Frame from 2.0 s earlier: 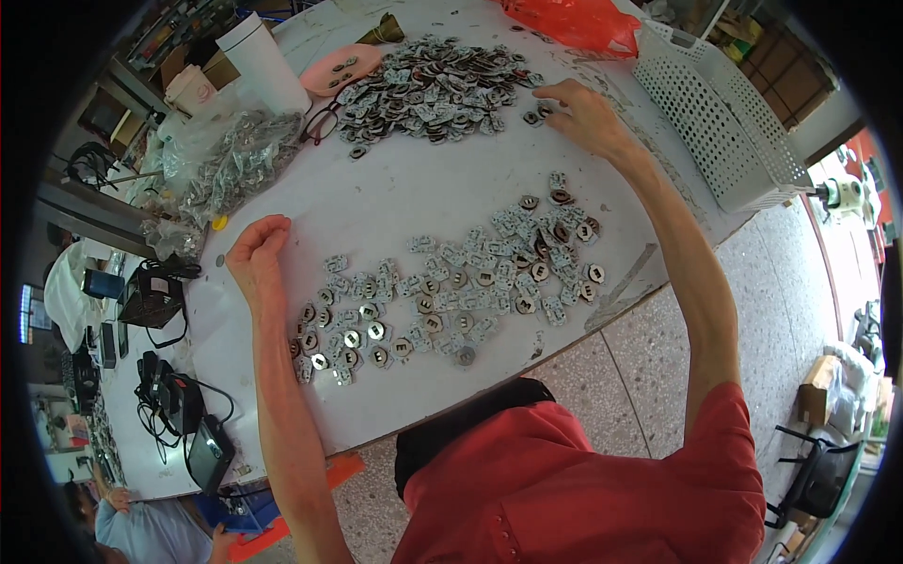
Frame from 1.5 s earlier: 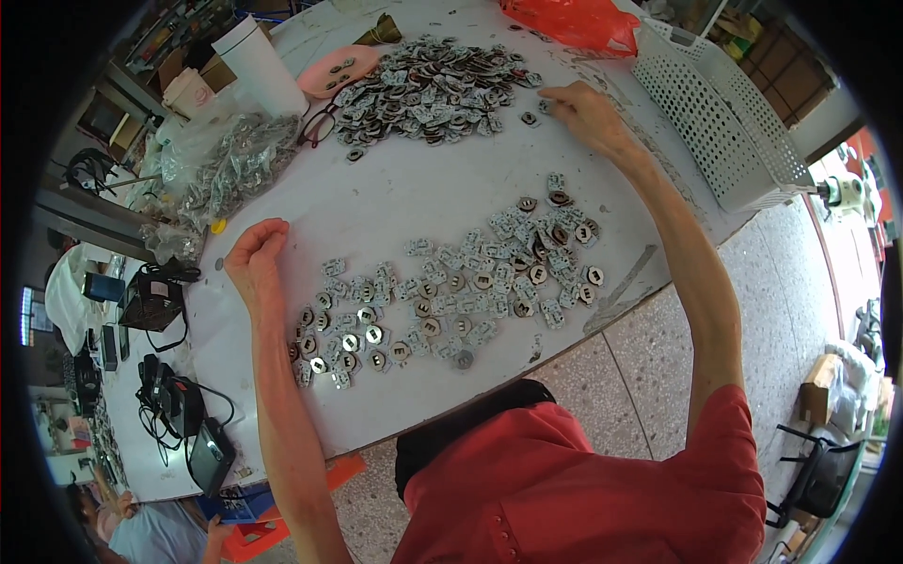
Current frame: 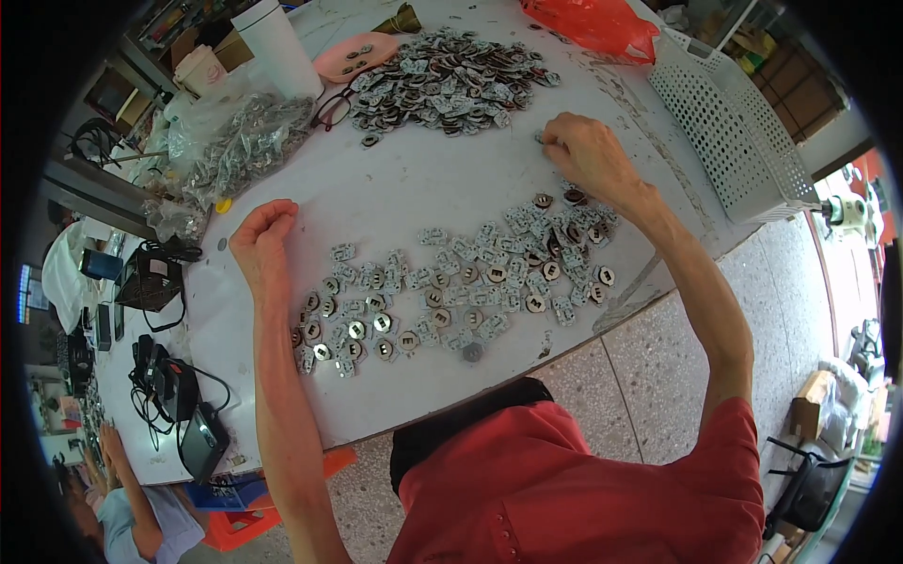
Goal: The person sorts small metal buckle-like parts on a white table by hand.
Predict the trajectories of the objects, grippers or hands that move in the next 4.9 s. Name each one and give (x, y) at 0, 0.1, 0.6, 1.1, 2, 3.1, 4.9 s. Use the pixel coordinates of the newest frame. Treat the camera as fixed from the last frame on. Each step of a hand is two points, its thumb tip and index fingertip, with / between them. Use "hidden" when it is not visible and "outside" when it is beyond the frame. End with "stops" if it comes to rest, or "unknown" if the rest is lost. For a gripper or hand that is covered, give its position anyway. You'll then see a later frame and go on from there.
small metal buckle: (540, 137) (538, 162) hidden hidden hidden hidden hidden
small metal buckle: hidden hidden (523, 100) (550, 100) (538, 119) hidden hidden
right hand: (556, 146)/(551, 139) (557, 168)/(553, 160) (525, 112)/(521, 99) (569, 109)/(558, 89) (554, 122)/(544, 113) (570, 150)/(570, 138) (546, 92)/(550, 76)

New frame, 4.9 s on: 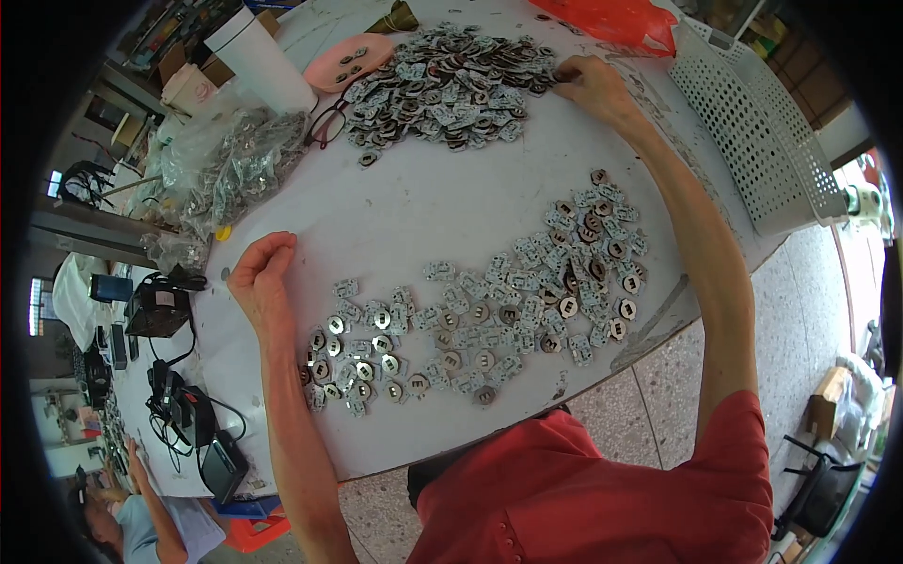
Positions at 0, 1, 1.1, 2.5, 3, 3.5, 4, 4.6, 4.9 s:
small metal buckle: hidden hidden hidden hidden hidden (557, 107) (587, 192) hidden hidden
right hand: (559, 89)/(563, 70) (574, 103)/(570, 78) (572, 101)/(570, 79) (554, 110)/(544, 96) (568, 129)/(563, 116) (568, 113)/(570, 102) (608, 201)/(609, 192) (565, 111)/(560, 100) (555, 108)/(553, 97)

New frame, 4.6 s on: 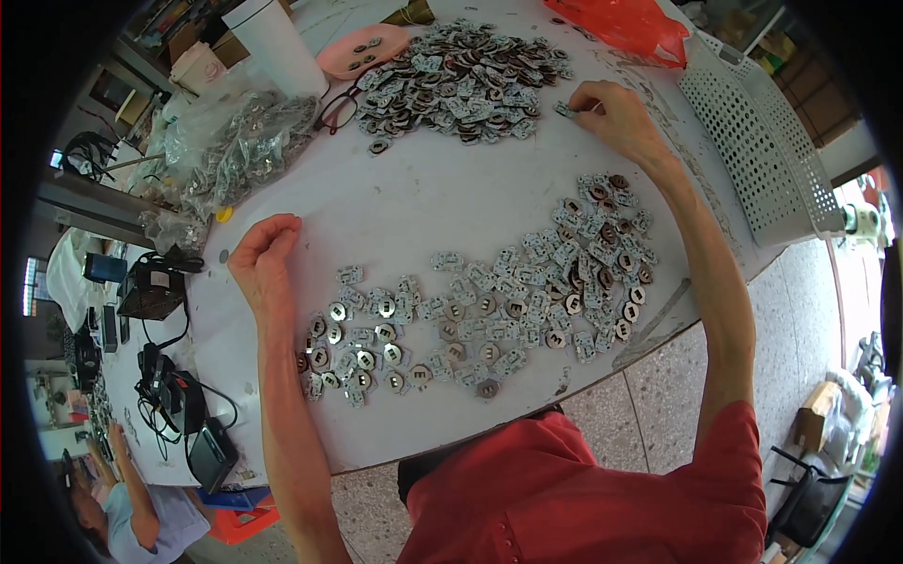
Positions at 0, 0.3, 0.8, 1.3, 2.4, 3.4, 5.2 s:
small metal buckle: (563, 109) (569, 105) (603, 224) hidden hidden hidden hidden
small metal buckle: hidden hidden hidden (550, 107) (608, 118) hidden hidden
right hand: (578, 113)/(574, 102) (568, 110)/(568, 99) (597, 226)/(585, 199) (557, 109)/(559, 95) (612, 125)/(609, 112) (596, 111)/(589, 88) (613, 187)/(606, 174)

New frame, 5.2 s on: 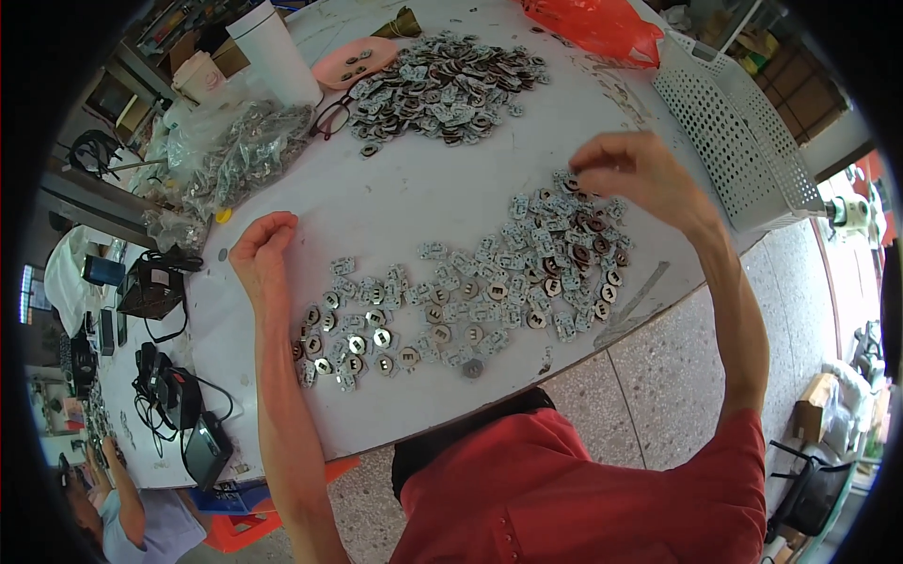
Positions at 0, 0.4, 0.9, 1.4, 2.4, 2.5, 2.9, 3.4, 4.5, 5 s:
small metal buckle: hidden hidden hidden (533, 107) (569, 123) (581, 137) hidden hidden hidden hidden
small metal buckle: hidden hidden hidden (523, 117) (523, 117) (523, 117) (523, 117) (495, 118) hidden hidden
small metal buckle: hidden hidden hidden hidden hidden hidden hidden hidden (502, 139) (501, 192)
right hand: (587, 178)/(581, 168) (553, 167)/(552, 153) (537, 130)/(532, 116) (544, 117)/(542, 105) (568, 133)/(563, 113) (586, 146)/(581, 130) (539, 128)/(530, 108) (502, 122)/(495, 109) (507, 147)/(491, 139) (509, 193)/(503, 182)

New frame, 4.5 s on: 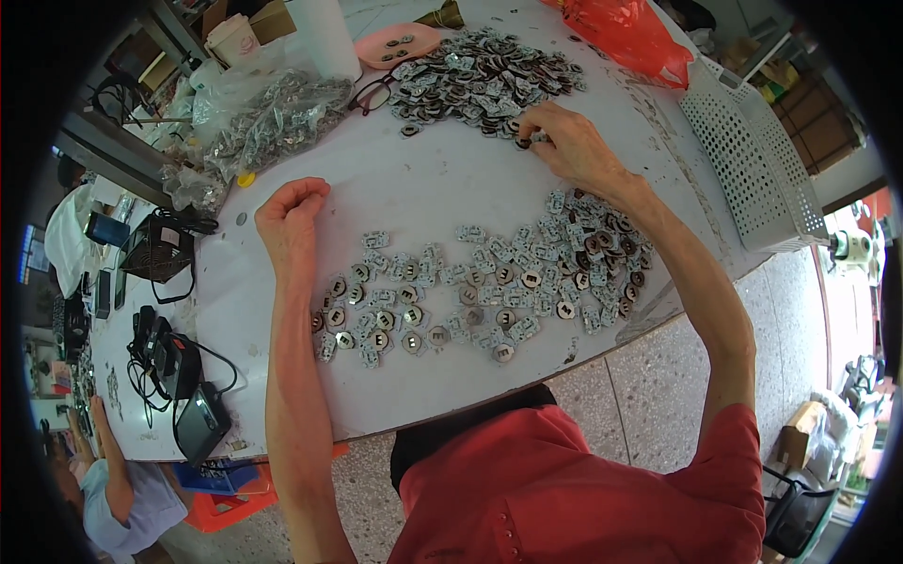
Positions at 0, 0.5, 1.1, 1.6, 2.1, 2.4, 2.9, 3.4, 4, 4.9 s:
small metal buckle: (536, 137) (534, 187) hidden hidden hidden hidden hidden hidden hidden hidden
small metal buckle: hidden hidden (512, 131) (526, 131) (513, 150) (507, 209) hidden hidden hidden hidden
right hand: (540, 145)/(526, 136) (542, 188)/(537, 178) (535, 136)/(531, 123) (537, 136)/(527, 122) (528, 159)/(522, 143) (526, 196)/(522, 179) (530, 130)/(526, 123) (521, 147)/(506, 138) (522, 157)/(511, 137) (518, 130)/(516, 124)

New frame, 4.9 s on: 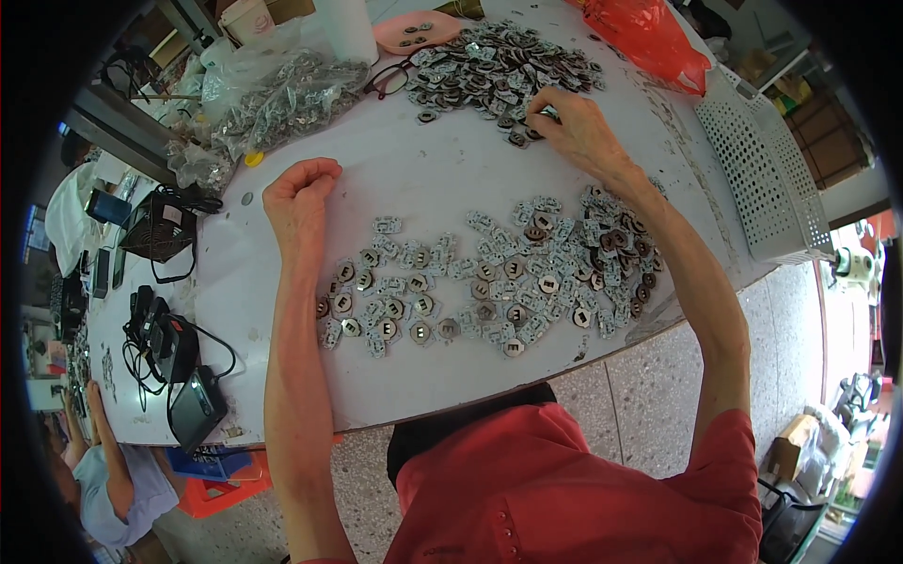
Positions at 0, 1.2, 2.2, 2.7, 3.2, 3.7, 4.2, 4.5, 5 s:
small metal buckle: hidden hidden hidden (528, 118) (524, 125) (492, 177) (496, 197) stops
right hand: (535, 124)/(532, 118) (524, 142)/(518, 125) (529, 150)/(514, 135) (542, 126)/(548, 113) (551, 120)/(532, 114) (511, 176)/(492, 167) (546, 119)/(549, 103) (541, 131)/(542, 114) (567, 114)/(553, 108)

